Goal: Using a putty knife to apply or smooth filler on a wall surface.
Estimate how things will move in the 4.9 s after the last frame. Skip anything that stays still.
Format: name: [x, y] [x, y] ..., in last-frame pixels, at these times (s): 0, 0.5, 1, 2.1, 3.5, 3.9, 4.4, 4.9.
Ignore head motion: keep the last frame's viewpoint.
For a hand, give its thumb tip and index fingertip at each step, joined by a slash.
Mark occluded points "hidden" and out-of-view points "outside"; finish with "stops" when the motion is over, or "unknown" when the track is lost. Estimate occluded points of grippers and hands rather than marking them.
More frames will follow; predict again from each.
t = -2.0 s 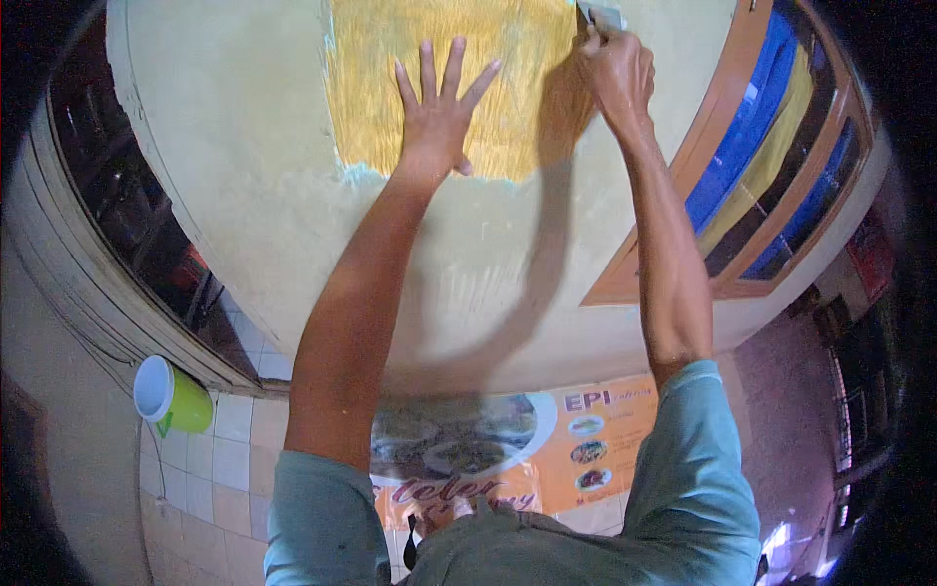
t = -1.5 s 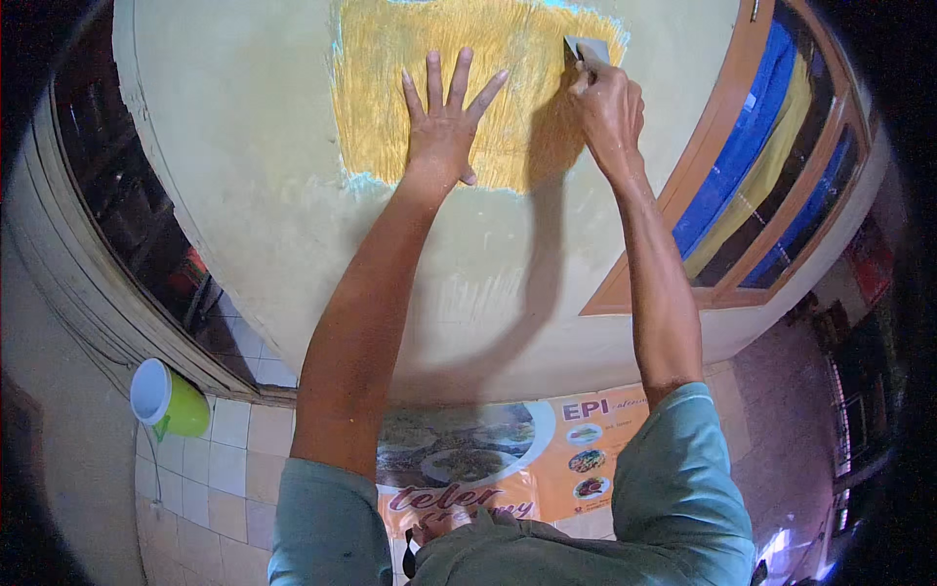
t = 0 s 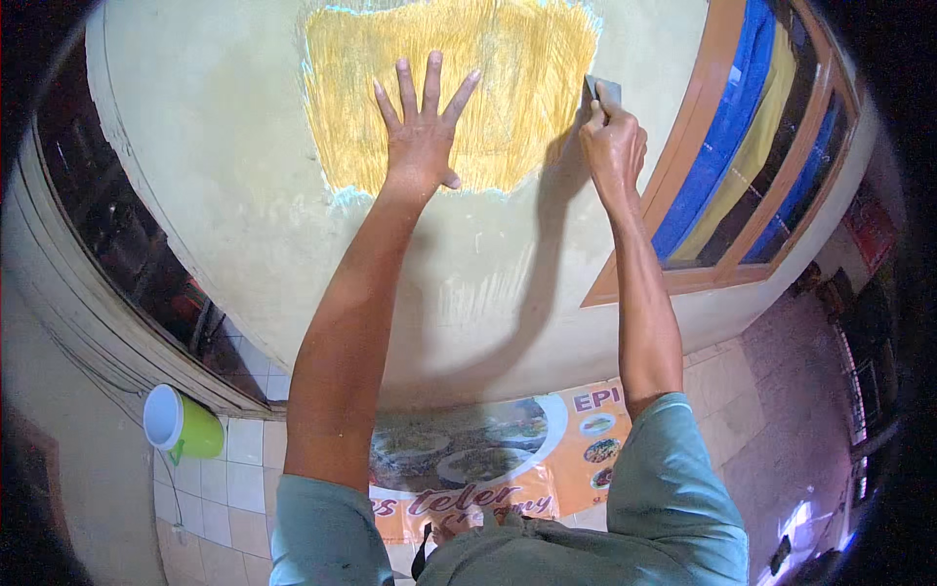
metal putty knife with yellow handle: [602, 100] [617, 68] [609, 84] [606, 92] [617, 65] [618, 53] [612, 63] [611, 87]
right hand: [605, 103]/[605, 85] [608, 79]/[611, 66] [607, 94]/[609, 74] [602, 104]/[600, 86] [608, 82]/[607, 62] [609, 67]/[608, 49] [609, 75]/[605, 57] [606, 95]/[601, 75]

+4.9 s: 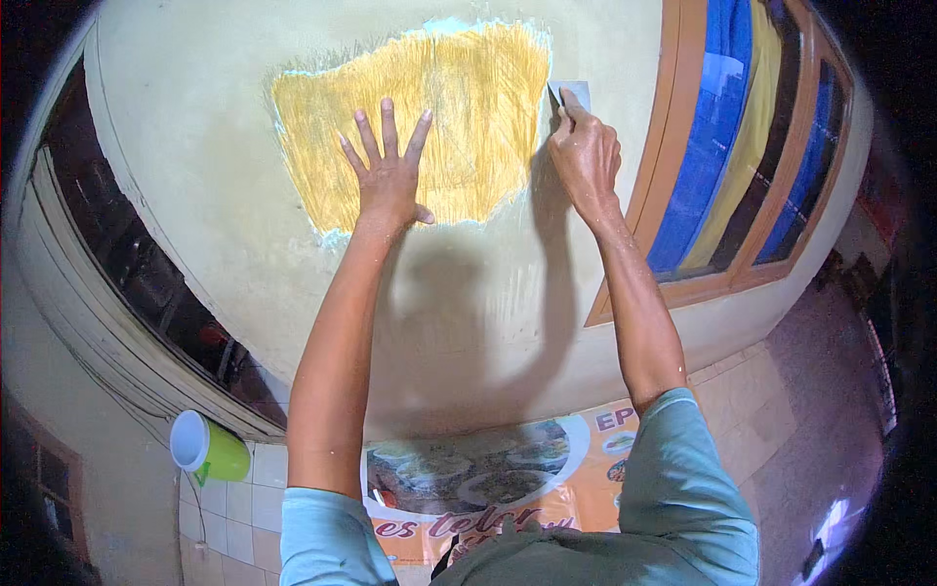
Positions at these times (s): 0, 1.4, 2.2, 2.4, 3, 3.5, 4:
metal putty knife with yellow handle: [571, 103] [567, 55] [564, 73] [566, 55] [557, 80] [564, 86] [575, 48]
right hand: [565, 112]/[561, 92] [566, 77]/[559, 52] [562, 90]/[559, 75] [559, 73]/[558, 61] [561, 92]/[555, 67] [565, 92]/[563, 75] [571, 68]/[570, 50]

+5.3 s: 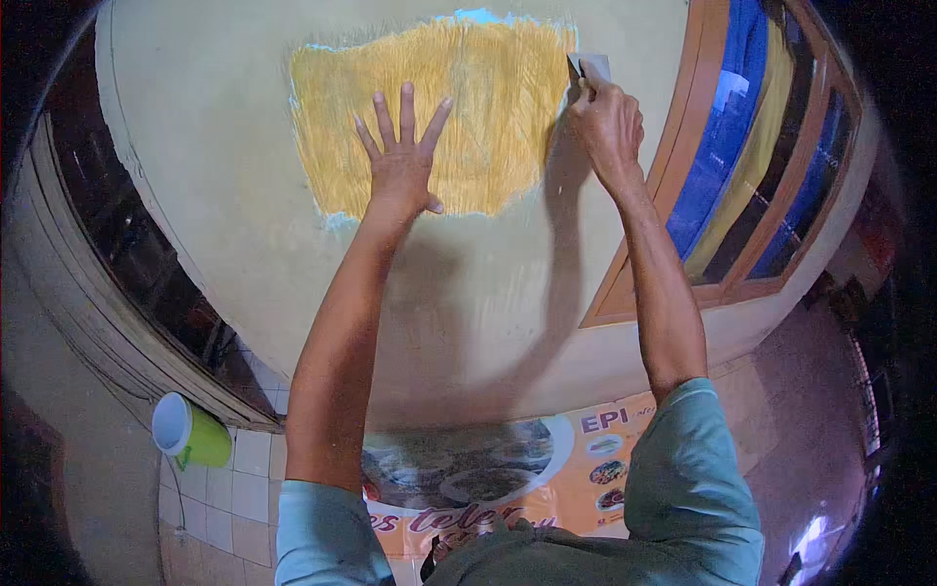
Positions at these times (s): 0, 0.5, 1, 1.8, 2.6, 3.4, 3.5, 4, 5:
metal putty knife with yellow handle: [590, 76] [595, 48] [592, 32] [606, 50] [600, 93] [593, 96] [592, 97] [602, 49] [571, 103]
right hand: [589, 81]/[590, 64] [588, 58]/[586, 47] [586, 50]/[585, 34] [600, 73]/[600, 56] [596, 108]/[595, 83] [590, 99]/[589, 87] [590, 97]/[589, 84] [594, 64]/[592, 41] [570, 120]/[569, 90]

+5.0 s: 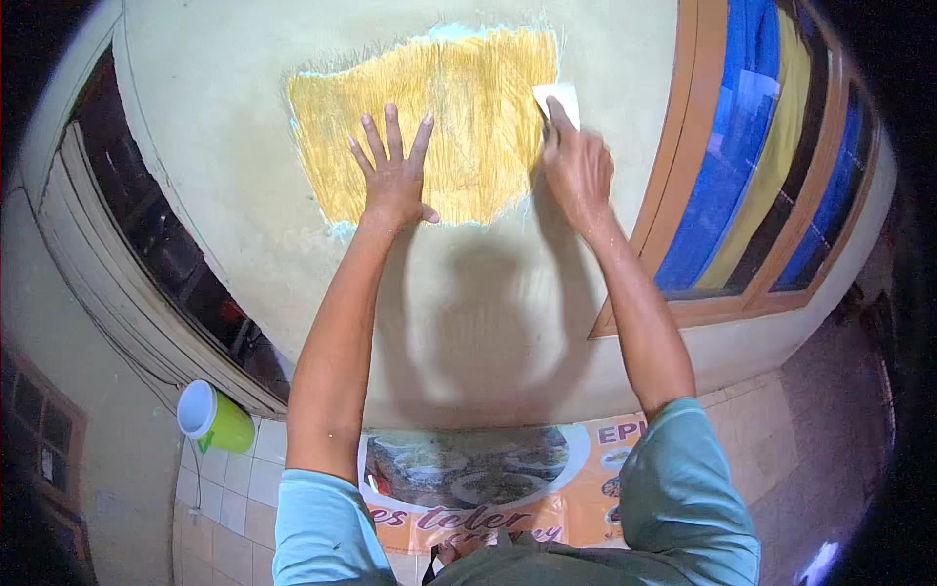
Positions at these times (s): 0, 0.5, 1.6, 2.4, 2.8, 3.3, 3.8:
metal putty knife with yellow handle: [559, 111] [573, 160] [472, 229] [493, 230] [499, 224] [499, 219] [505, 217]
left hand: [432, 218]/[430, 118] [430, 221]/[418, 119] [472, 260]/[481, 270] [501, 253]/[484, 254] [503, 246]/[482, 224] [502, 236]/[499, 249] [504, 234]/[498, 260]
right hand: [559, 129]/[558, 98] [570, 178]/[567, 144] [499, 206]/[504, 163] unknown

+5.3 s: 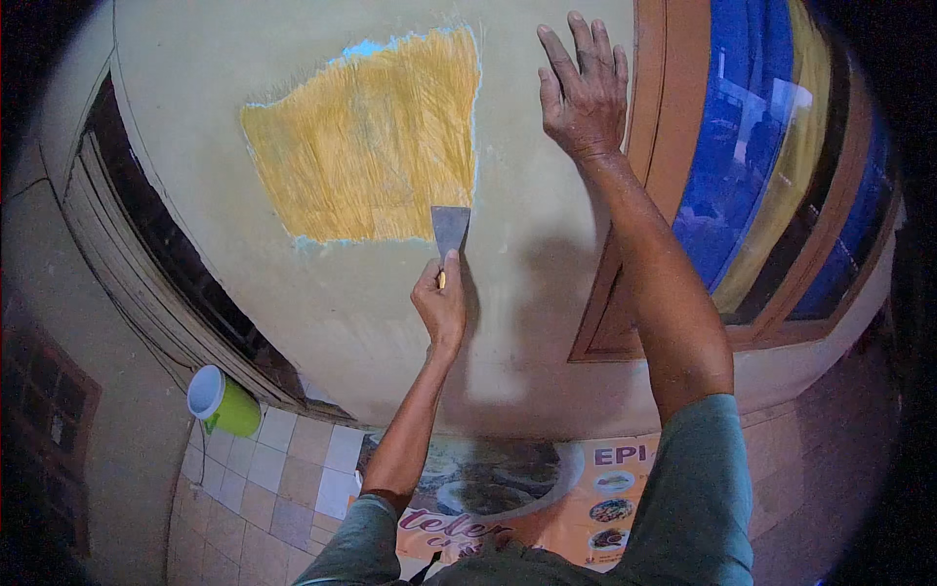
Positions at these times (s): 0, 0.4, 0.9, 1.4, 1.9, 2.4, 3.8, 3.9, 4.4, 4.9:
metal putty knife with yellow handle: [449, 239] [451, 237] [452, 239] [455, 233] [462, 214] [460, 193] [460, 202] [456, 180] [450, 172] [460, 160]
left hand: [454, 248]/[450, 277] [451, 247]/[453, 268] [451, 252]/[449, 269] [460, 244]/[459, 264] [463, 226]/[463, 252] [462, 209]/[460, 235] [461, 209]/[461, 238] [461, 198]/[459, 228] [453, 193]/[453, 223] [461, 183]/[459, 212]

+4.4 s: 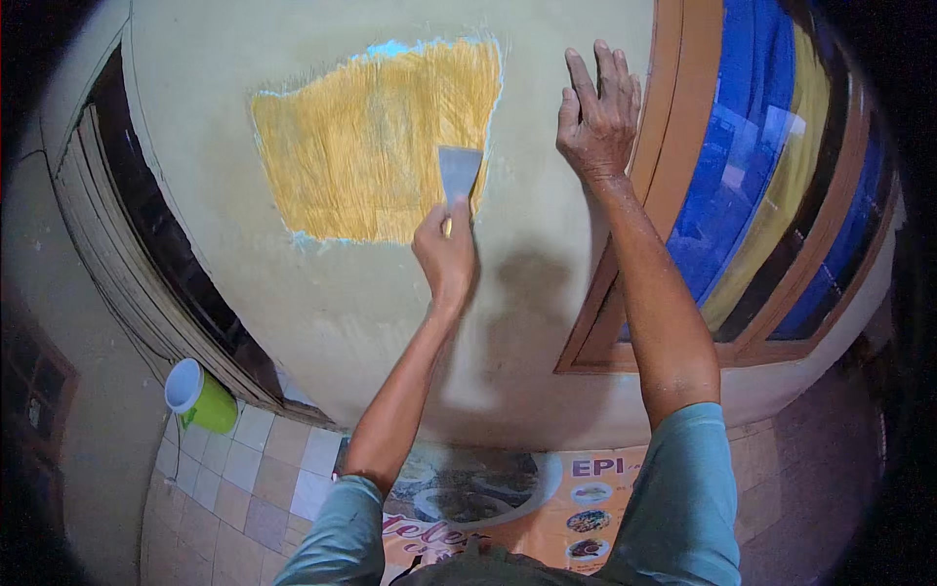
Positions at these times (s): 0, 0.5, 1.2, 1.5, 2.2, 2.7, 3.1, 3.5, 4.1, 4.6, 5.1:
metal putty knife with yellow handle: [458, 180] [469, 169] [463, 165] [458, 209] [465, 175] [473, 172] [472, 164] [465, 193] [481, 140] [488, 125] [490, 114]
left hand: [459, 201]/[457, 231] [468, 191]/[463, 220] [463, 186]/[455, 224] [458, 225]/[452, 258] [466, 199]/[465, 224] [471, 197]/[468, 223] [472, 192]/[467, 220] [469, 211]/[464, 240] [480, 163]/[476, 190] [487, 150]/[478, 181] [490, 138]/[482, 163]

